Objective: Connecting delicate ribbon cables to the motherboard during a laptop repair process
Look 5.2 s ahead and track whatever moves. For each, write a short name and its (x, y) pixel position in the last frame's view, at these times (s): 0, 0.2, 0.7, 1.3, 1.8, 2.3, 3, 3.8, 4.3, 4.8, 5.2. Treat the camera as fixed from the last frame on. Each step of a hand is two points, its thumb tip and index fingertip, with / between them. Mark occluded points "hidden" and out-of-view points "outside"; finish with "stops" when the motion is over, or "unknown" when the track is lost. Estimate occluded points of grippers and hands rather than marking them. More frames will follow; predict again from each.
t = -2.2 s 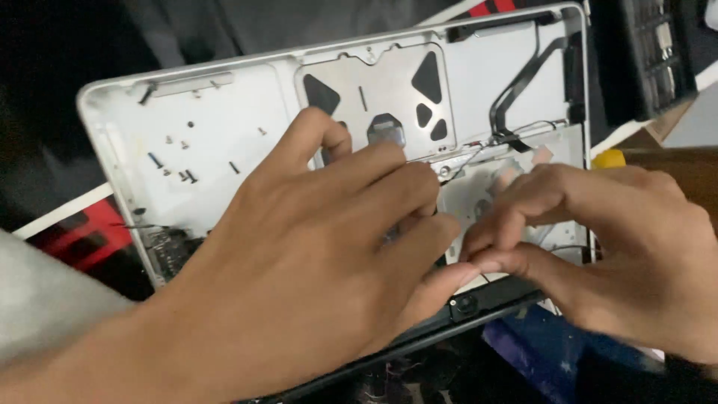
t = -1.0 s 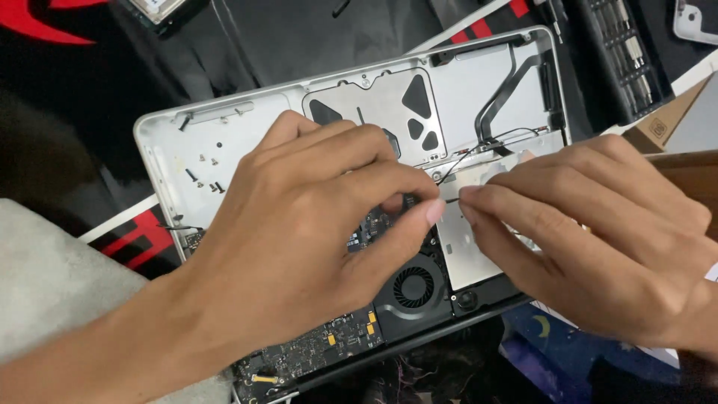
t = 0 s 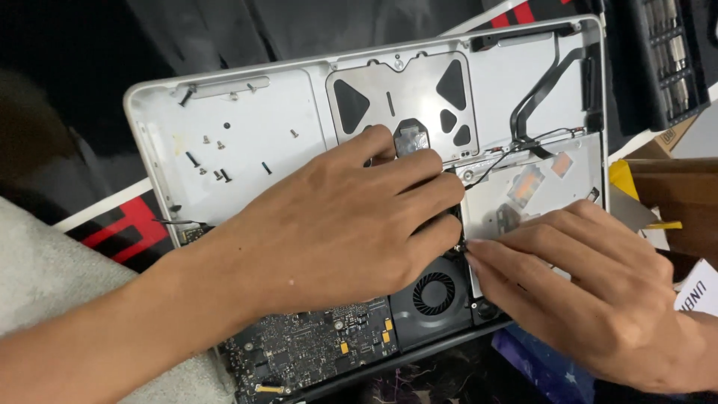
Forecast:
short black speaker cable with small connector: (464, 248) (465, 245) (461, 246) (457, 245) (452, 245) (480, 273) (473, 273) (470, 274) (466, 279) (471, 259) (492, 291)
left hand: (426, 211)/(420, 223) (425, 210)/(419, 226) (433, 206)/(412, 230) (430, 211)/(427, 221) (429, 208)/(416, 224) (432, 212)/(423, 221) (425, 209)/(428, 216) (411, 228)/(433, 216) (415, 220)/(423, 224) (437, 217)/(416, 232) (484, 293)/(470, 278)
right hand: (466, 260)/(486, 252) (466, 265)/(483, 253) (464, 258)/(488, 257) (464, 255)/(470, 247) (452, 252)/(474, 252) (470, 257)/(475, 235) (492, 235)/(457, 225) (492, 246)/(452, 229) (494, 253)/(458, 226) (480, 281)/(490, 261) (498, 318)/(504, 289)

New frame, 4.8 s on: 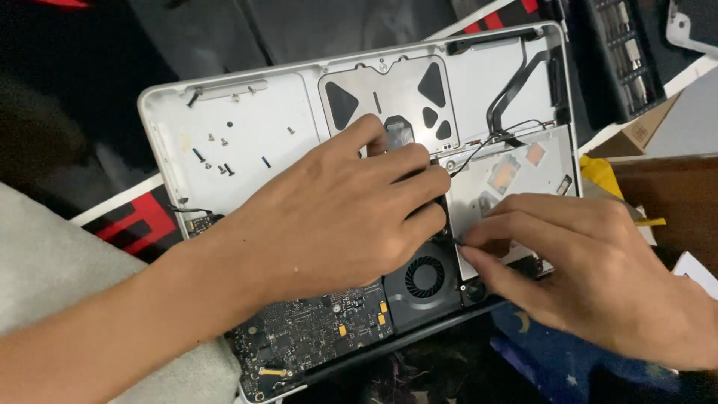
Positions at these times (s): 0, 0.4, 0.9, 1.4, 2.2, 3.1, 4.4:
short black speaker cable with small connector: (458, 242) (475, 264) (509, 286) (501, 255) (526, 241) (488, 234) (447, 235)
left hand: (424, 203)/(407, 218) (467, 266)/(455, 254) (500, 276)/(514, 272) (496, 255)/(494, 251) (505, 235)/(503, 240) (466, 204)/(462, 207) (421, 215)/(410, 204)
right hand: (466, 262)/(474, 243) (482, 289)/(486, 263) (507, 304)/(492, 297) (503, 274)/(498, 250) (591, 265)/(546, 236) (497, 249)/(514, 227) (450, 243)/(470, 229)

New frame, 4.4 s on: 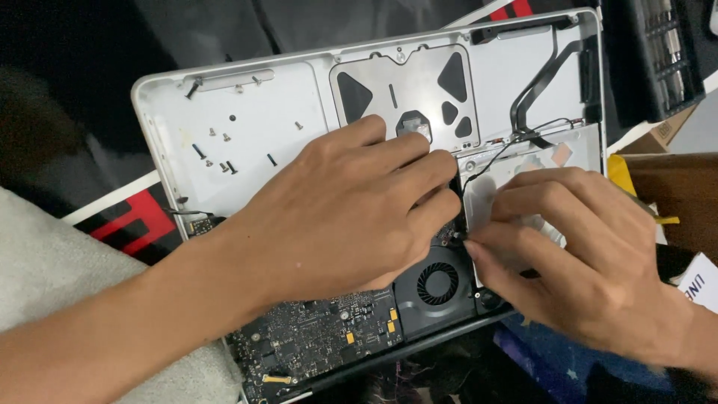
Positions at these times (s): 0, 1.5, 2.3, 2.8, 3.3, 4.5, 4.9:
short black speaker cable with small connector: (462, 237) (447, 235) (450, 238) (447, 229) (446, 229) hidden hidden
left hand: (435, 215)/(423, 203) (428, 222)/(419, 206) (428, 227)/(426, 205) (426, 234)/(434, 200) (426, 226)/(431, 199) (432, 221)/(431, 195) (432, 218)/(430, 197)
right hand: (465, 246)/(488, 231) (451, 239)/(466, 235) (463, 246)/(462, 230) (465, 249)/(458, 229) (473, 245)/(464, 225) (509, 223)/(457, 214) (493, 223)/(455, 216)

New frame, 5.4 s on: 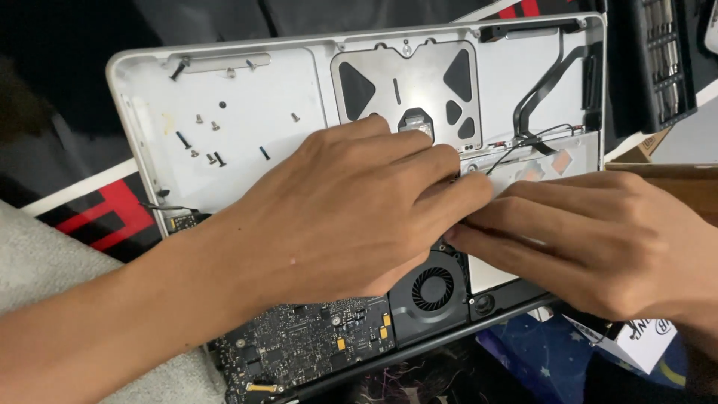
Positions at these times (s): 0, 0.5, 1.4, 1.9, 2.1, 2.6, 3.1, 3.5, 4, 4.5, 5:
short black speaker cable with small connector: hidden hidden hidden (503, 251) (504, 256) (525, 264) (562, 305) (564, 318) (565, 324) (540, 322) (499, 250)
left hand: (437, 212)/(454, 193) (438, 203)/(448, 200) (479, 230)/(484, 215) (460, 222)/(479, 210) (469, 236)/(469, 224) (478, 249)/(488, 225) (591, 338)/(566, 304) (567, 334)/(574, 314) (578, 350)/(579, 323) (551, 333)/(548, 319) (468, 233)/(479, 224)
right hand: (492, 240)/(453, 225) (490, 243)/(460, 231) (531, 289)/(510, 249) (520, 272)/(516, 260) (517, 251)/(515, 242) (538, 244)/(538, 254) (601, 359)/(587, 318) (551, 318)/(568, 297) (545, 322)/(554, 310) (532, 317)/(539, 310) (505, 248)/(514, 253)

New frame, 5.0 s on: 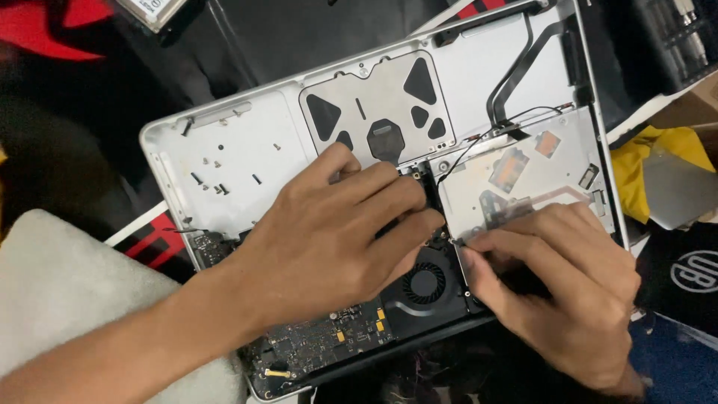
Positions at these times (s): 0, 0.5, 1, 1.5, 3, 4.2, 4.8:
short black speaker cable with small connector: (460, 244) (443, 235) (444, 234) hidden hidden (476, 251) (476, 251)
left hand: (429, 230)/(425, 221) (408, 195)/(397, 223) (411, 195)/(399, 220) (403, 196)/(393, 219) (400, 189)/(409, 184) (378, 196)/(378, 212) (386, 196)/(379, 192)
right hand: (464, 240)/(478, 246) (437, 231)/(451, 235) (444, 249)/(455, 234) (445, 238)/(453, 219) (510, 260)/(444, 229) (428, 199)/(421, 193) (453, 201)/(427, 169)

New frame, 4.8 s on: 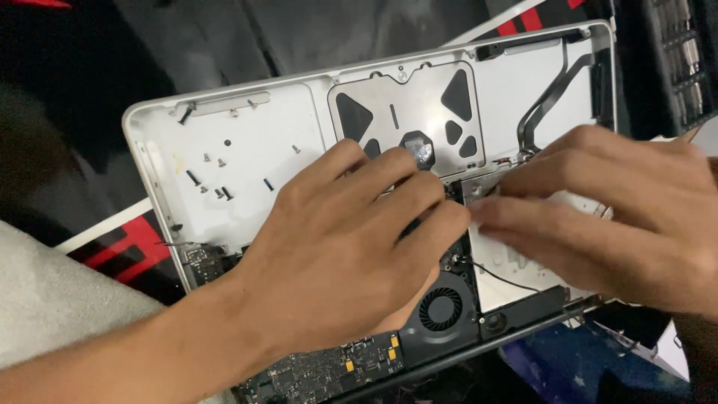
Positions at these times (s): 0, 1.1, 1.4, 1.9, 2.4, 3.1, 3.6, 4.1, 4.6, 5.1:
long thin black wire: (509, 178) (509, 178) (509, 178) (509, 178) (534, 197) (521, 195) (519, 179) (517, 182) (508, 185) (502, 186)
left hand: (432, 224)/(433, 221) (447, 204)/(441, 207) (452, 206)/(452, 210) (462, 199)/(452, 203) (460, 200)/(451, 197) (466, 213)/(471, 209) (474, 240)/(480, 235) (486, 272)/(471, 255) (443, 211)/(440, 215) (442, 216)/(429, 216)
right hand: (498, 234)/(479, 199) (619, 208)/(583, 192) (715, 166)/(656, 172) (597, 202)/(573, 188) (605, 185)/(594, 163) (592, 190)/(597, 176) (594, 162)/(616, 153) (523, 259)/(503, 240) (497, 271)/(486, 251) (471, 249)/(472, 247)

